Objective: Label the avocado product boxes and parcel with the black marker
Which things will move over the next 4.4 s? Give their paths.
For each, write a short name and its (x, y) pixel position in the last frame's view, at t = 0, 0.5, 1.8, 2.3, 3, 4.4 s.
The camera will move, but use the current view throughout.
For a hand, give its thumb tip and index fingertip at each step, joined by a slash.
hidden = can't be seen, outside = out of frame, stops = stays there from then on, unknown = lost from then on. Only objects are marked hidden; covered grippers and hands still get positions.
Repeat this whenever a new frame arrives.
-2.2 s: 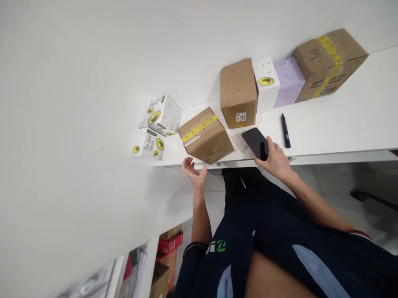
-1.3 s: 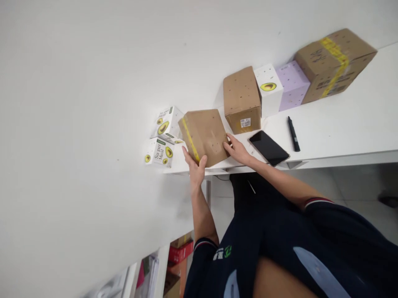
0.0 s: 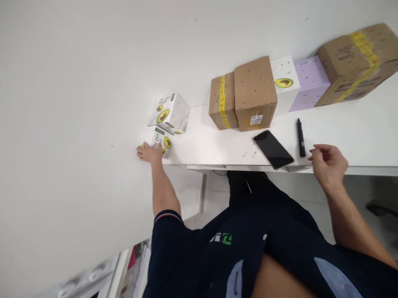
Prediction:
small white avocado Super Meal box: (159, 142) hidden (238, 147) (237, 152) (237, 154) (241, 155)
right hand: (311, 151)/(311, 147) (304, 150)/(300, 147) (252, 154)/(251, 141) (260, 163)/(255, 153) (261, 155)/(258, 155) (259, 155)/(257, 147)

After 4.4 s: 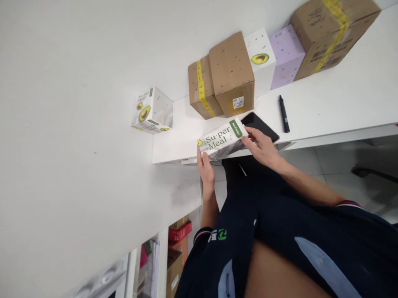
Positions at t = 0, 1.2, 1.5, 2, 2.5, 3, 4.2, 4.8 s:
small white avocado Super Meal box: (223, 139) (217, 145) (218, 134) (220, 130) (220, 131) (217, 134) (212, 135) (212, 134)
black marker: (284, 114) (284, 114) (284, 114) (284, 114) (283, 110) (284, 110) (208, 123) (204, 124)
left hand: (204, 153)/(197, 144) (204, 160)/(196, 157) (216, 154)/(208, 148) (222, 154)/(216, 148) (219, 153)/(208, 145) stops
right hand: (243, 137)/(241, 130) (235, 155)/(237, 153) (232, 156)/(232, 153) (236, 138)/(232, 126) (273, 114)/(278, 102) (283, 105)/(278, 104) (201, 125)/(208, 131) (199, 126)/(208, 131)

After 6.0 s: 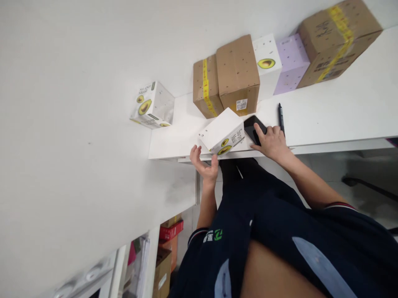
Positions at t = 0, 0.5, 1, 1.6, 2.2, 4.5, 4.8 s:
black smartphone: (257, 131) (259, 132) (243, 141) (223, 157) (219, 157) (261, 127) (255, 128)
left hand: (214, 156)/(198, 149) (248, 161)/(249, 155) (232, 158)/(239, 142) (212, 165)/(223, 153) (210, 166)/(222, 150) (221, 158)/(204, 150) (220, 151)/(205, 140)
right hand: (252, 143)/(258, 123) (255, 141)/(269, 119) (241, 162)/(256, 129) (236, 156)/(236, 150) (232, 153)/(232, 149) (255, 145)/(273, 121) (250, 142)/(262, 122)

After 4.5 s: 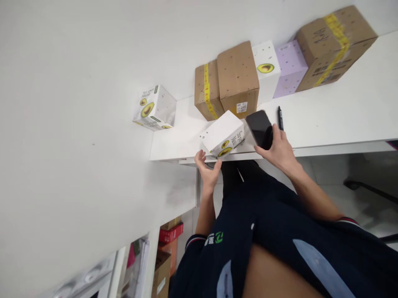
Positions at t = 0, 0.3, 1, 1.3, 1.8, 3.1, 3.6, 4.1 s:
small white avocado Super Meal box: (223, 135) (223, 135) (178, 127) (184, 106) (189, 89) stops
large white avocado Super Meal box: (155, 108) (155, 108) (155, 108) (155, 108) (155, 104) (165, 131) (171, 140) (181, 148)
left hand: (221, 160)/(205, 152) (221, 153)/(206, 142) (179, 137)/(162, 131) (185, 111)/(176, 106) (166, 108)/(156, 102) (142, 137)/(139, 135) (148, 156)/(139, 152) (165, 163)/(172, 153)
right hand: (254, 147)/(272, 124) (250, 144)/(262, 125) (251, 145)/(259, 133) (251, 145)/(258, 133) (251, 145)/(258, 134) (243, 142)/(248, 129) (200, 148)/(206, 143) (205, 150)/(206, 146)

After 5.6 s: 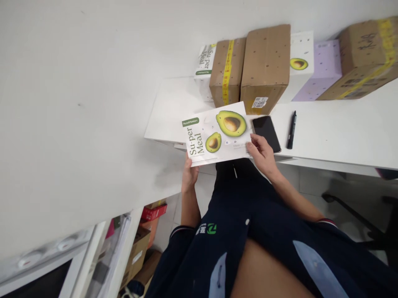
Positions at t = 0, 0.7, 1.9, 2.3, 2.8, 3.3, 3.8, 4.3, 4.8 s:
large white avocado Super Meal box: (217, 133) (218, 129) (221, 131) (218, 129) (215, 131) (214, 127) (214, 121) stops
left hand: (190, 158)/(194, 145) (184, 151)/(191, 148) unknown
right hand: (247, 144)/(246, 137) (248, 143)/(246, 139) (260, 135)/(249, 141) (251, 138)/(248, 140) (248, 147)/(244, 138) (236, 158)/(231, 146) (235, 140)/(225, 131) (239, 133)/(228, 125) (286, 125)/(287, 118)

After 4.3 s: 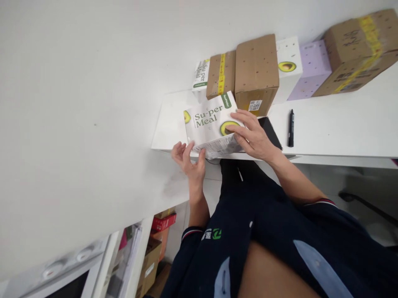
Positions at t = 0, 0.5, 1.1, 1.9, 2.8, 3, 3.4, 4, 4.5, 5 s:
large white avocado Super Meal box: (213, 124) (214, 124) (216, 123) (214, 122) (214, 122) (214, 122) (215, 116) stops
black smartphone: (270, 133) (270, 133) (270, 133) (270, 133) (270, 133) (270, 133) (270, 133) (265, 134) (263, 141) (263, 144)
black marker: (291, 128) (290, 122) (293, 123) (229, 110) (227, 114) (247, 112) (296, 126) (290, 126) stops
left hand: (202, 149)/(193, 143) (205, 146)/(199, 141) (209, 143)/(202, 138) (209, 142)/(201, 138) (209, 142)/(200, 139) (209, 141)/(200, 137) (208, 136)/(198, 131) (204, 160)/(196, 151) (251, 153)/(251, 148) (244, 158)/(246, 145)
right hand: (236, 136)/(225, 129) (283, 124)/(284, 117) (296, 114)/(288, 117) (208, 117)/(212, 124) (207, 122)/(211, 126) (227, 113)/(223, 114) (296, 127)/(288, 120) (259, 143)/(270, 123) (258, 150)/(273, 131) (256, 163)/(274, 138)

